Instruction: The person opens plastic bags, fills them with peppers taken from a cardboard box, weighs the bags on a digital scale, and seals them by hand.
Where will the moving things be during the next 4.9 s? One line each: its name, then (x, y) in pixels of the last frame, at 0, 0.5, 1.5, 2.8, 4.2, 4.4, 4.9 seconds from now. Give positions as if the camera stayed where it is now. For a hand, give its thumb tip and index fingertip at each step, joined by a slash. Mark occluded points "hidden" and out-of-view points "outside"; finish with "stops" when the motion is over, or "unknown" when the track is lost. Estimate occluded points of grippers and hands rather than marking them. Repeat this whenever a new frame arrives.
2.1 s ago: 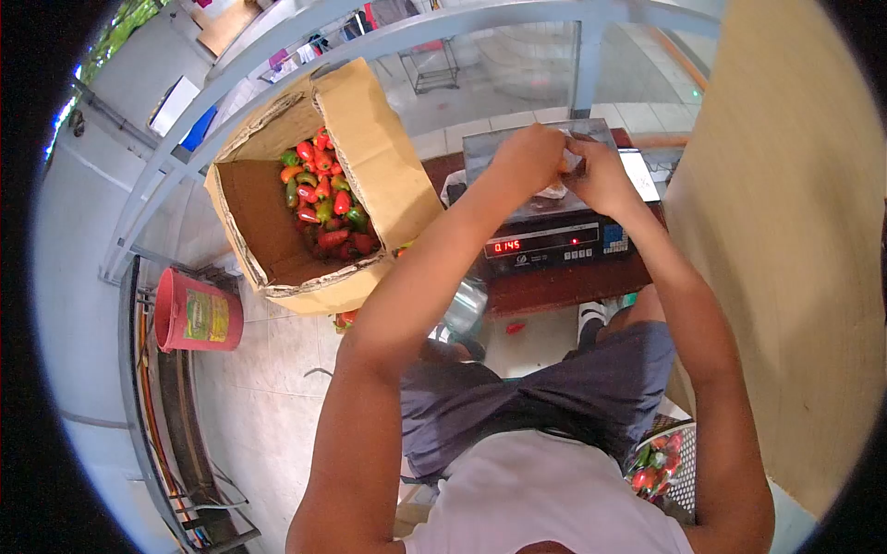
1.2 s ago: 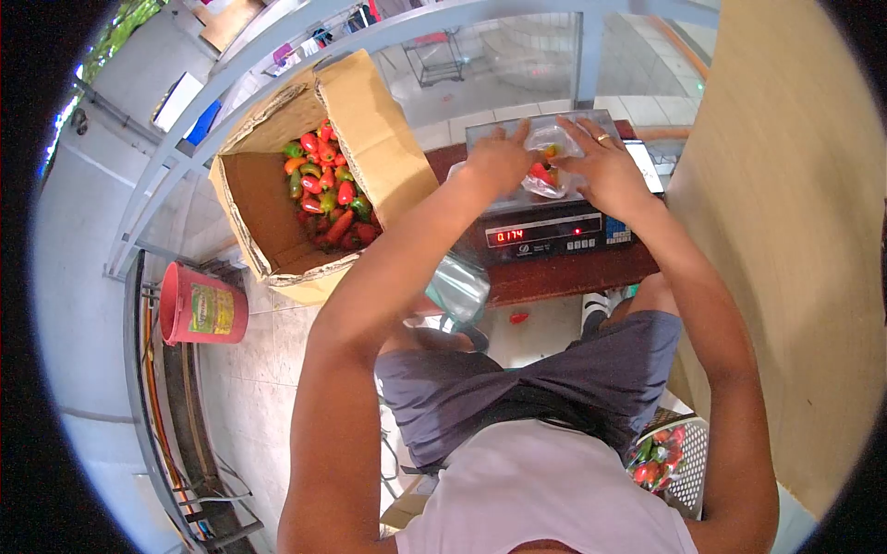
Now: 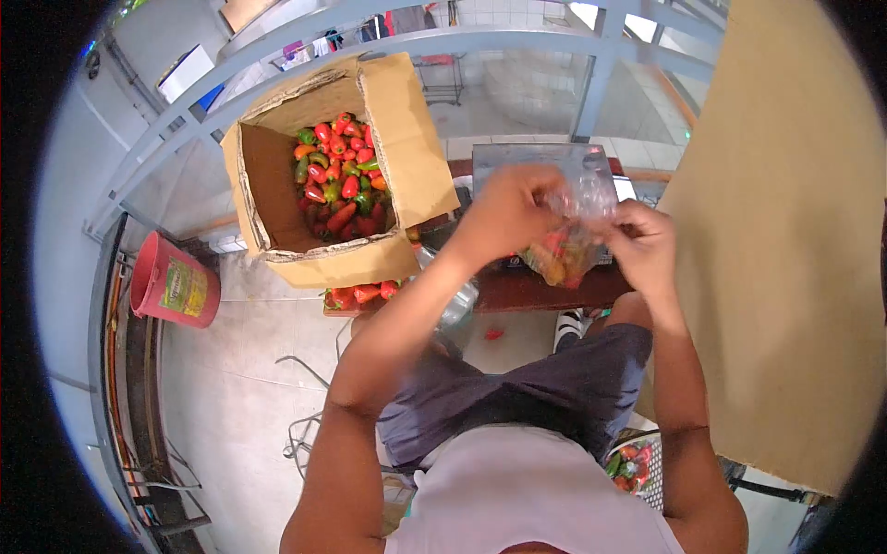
clear plastic bag of peppers: (568, 238) (541, 343) (570, 331) (500, 322) (517, 346) (521, 351) (537, 396)
left hand: (567, 217)/(563, 200) (553, 244)/(521, 256) (576, 434)/(590, 407) (509, 399)/(515, 389) (519, 362)/(512, 338) (519, 366)/(521, 346) (534, 403)/(536, 386)
right hand: (590, 233)/(598, 212) (521, 409)/(497, 397) (591, 342)/(591, 328) (529, 352)/(539, 347) (527, 339)/(523, 334) (528, 351)/(521, 351) (535, 391)/(534, 385)

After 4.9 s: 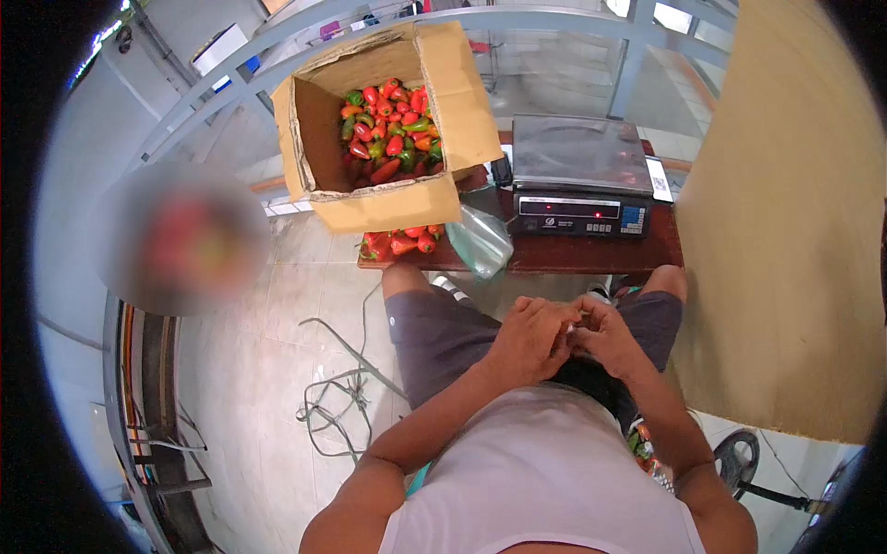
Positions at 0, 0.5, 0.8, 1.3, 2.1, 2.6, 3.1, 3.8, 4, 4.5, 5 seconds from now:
clear plastic bag of peppers: (571, 332) (561, 322) (661, 362) (655, 473) hidden hidden hidden hidden hidden hidden hidden
empty clear plastic bag: hidden hidden hidden (483, 238) (487, 217) (472, 240) (426, 293) (460, 298) (468, 311) (474, 295) (516, 313)
left hand: (568, 338)/(572, 316) (553, 294)/(556, 281) (555, 314)/(561, 295) (485, 254)/(475, 252) (476, 218)/(478, 220) (459, 258)/(458, 259) (311, 269)/(319, 273) (510, 330)/(489, 326) (523, 327)/(514, 328) (509, 307)/(497, 312) (517, 282)/(520, 235)
right hand: (568, 331)/(567, 324) (613, 302)/(609, 269) (686, 363)/(654, 347) (653, 484)/(657, 478) (498, 286)/(484, 259) (504, 248)/(522, 219) (542, 322)/(539, 319) (523, 315)/(511, 321) (530, 312)/(525, 321) (525, 324)/(527, 315) (557, 293)/(555, 282)

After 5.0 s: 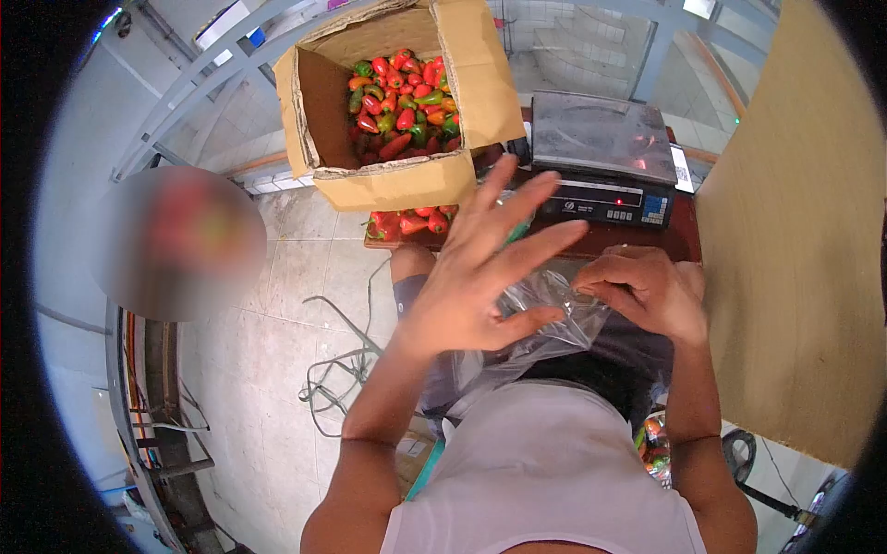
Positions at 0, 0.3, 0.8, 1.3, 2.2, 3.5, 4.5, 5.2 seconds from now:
empty clear plastic bag: (543, 316) (583, 315) (584, 307) (578, 295) (534, 290) (542, 307) (585, 287) (569, 297)
left hand: (550, 284)/(560, 233) (573, 295)/(574, 283) (549, 304)/(546, 306) (538, 300)/(533, 307) (537, 320)/(526, 320) (500, 283)/(500, 283) (571, 306)/(575, 282) (571, 310)/(574, 297)
right hand: (589, 296)/(588, 283) (632, 230)/(626, 224) (618, 248)/(615, 238) (604, 257)/(602, 245) (552, 316)/(558, 310) (579, 303)/(586, 299) (582, 291)/(575, 264) (575, 327)/(567, 290)

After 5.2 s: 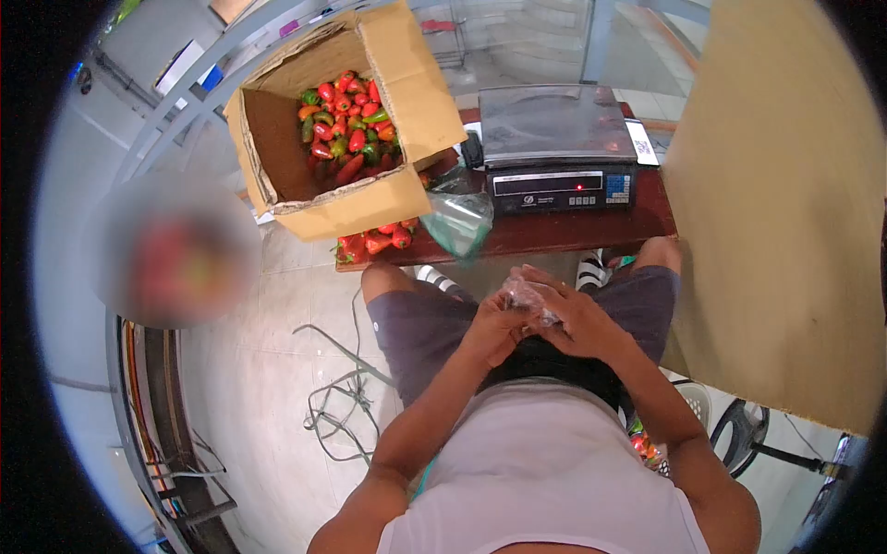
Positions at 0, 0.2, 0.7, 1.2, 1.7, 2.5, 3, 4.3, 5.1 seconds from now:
empty clear plastic bag: (528, 295) (545, 312) (501, 280) (447, 240) (451, 222) (452, 189) stops
clear plastic bag: hidden hidden hidden hidden hidden hidden (459, 223) (463, 173) (513, 226)
left hand: (535, 308)/(538, 294) (553, 312)/(558, 297) (500, 274)/(482, 253) (444, 265)/(433, 245) (449, 271)/(436, 255) (459, 214)/(456, 201) (457, 224)/(448, 221) (409, 190)/(422, 187) (465, 228)/(473, 225)
right hand: (541, 324)/(525, 289) (553, 332)/(537, 300) (518, 297)/(495, 246) (472, 257)/(456, 246) (466, 217)/(466, 211) (464, 224)/(453, 215) (464, 210)/(463, 199) (445, 250)/(448, 212) (526, 181)/(514, 183)

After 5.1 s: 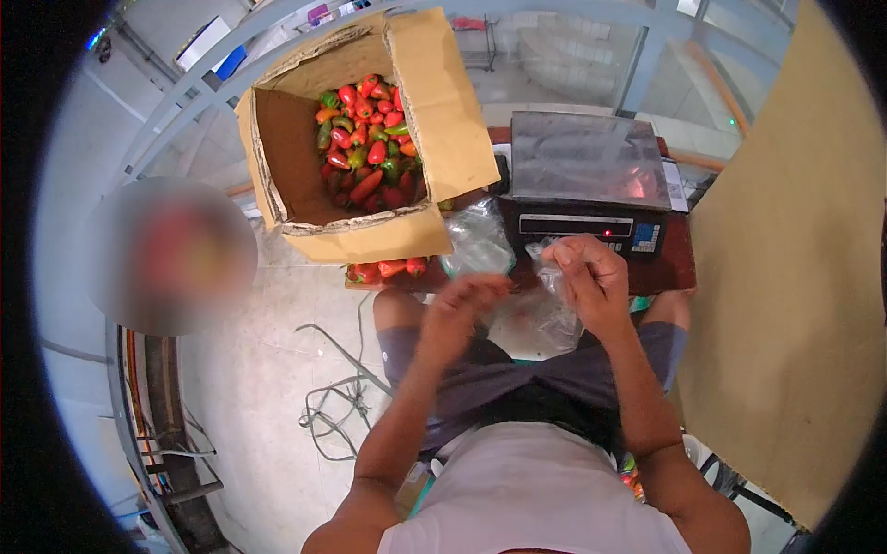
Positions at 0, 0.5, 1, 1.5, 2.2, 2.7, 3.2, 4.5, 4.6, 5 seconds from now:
clear plastic bag: (543, 305) (569, 318) (572, 323) (533, 284) (530, 300) (541, 310) (551, 304) (631, 280) (656, 282) (660, 280)
left hand: (490, 290)/(498, 283) (537, 307)/(542, 306) (536, 315)/(533, 330) (545, 333)/(534, 332) (496, 300)/(489, 297) (514, 311)/(507, 296) (522, 325)/(516, 311) (368, 170)/(371, 161) (379, 182)/(377, 178) (378, 152)/(365, 133)
right hand: (565, 258)/(551, 256) (579, 281)/(577, 268) (573, 294)/(571, 285) (561, 306)/(567, 294) (559, 314)/(566, 303) (578, 290)/(564, 273) (576, 287)/(585, 262) (640, 302)/(653, 278) (655, 301)/(666, 284) (662, 290)/(666, 288)

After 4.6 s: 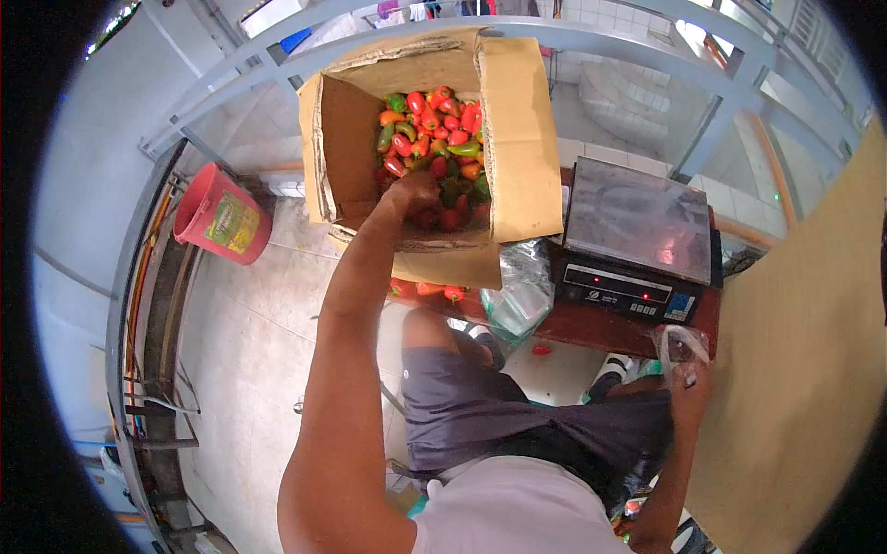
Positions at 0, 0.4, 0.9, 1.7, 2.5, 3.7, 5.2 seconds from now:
clear plastic bag: (682, 353) (686, 352) (687, 352) (682, 344) (602, 314) (586, 316) (622, 287)
handful of red and green peppers: hidden hidden (444, 184) (424, 150) (564, 336) (577, 309) (621, 320)
left hand: (433, 200)/(431, 195) (437, 169)/(427, 146) (460, 183)/(453, 168) (431, 148)/(428, 140) (580, 339)/(584, 313) (550, 288)/(551, 281) (592, 297)/(590, 283)
right hand: (677, 371)/(691, 357) (686, 362)/(690, 360) (686, 362)/(693, 359) (680, 367)/(695, 353) (601, 350)/(618, 300) (579, 335)/(593, 300) (660, 269)/(637, 229)

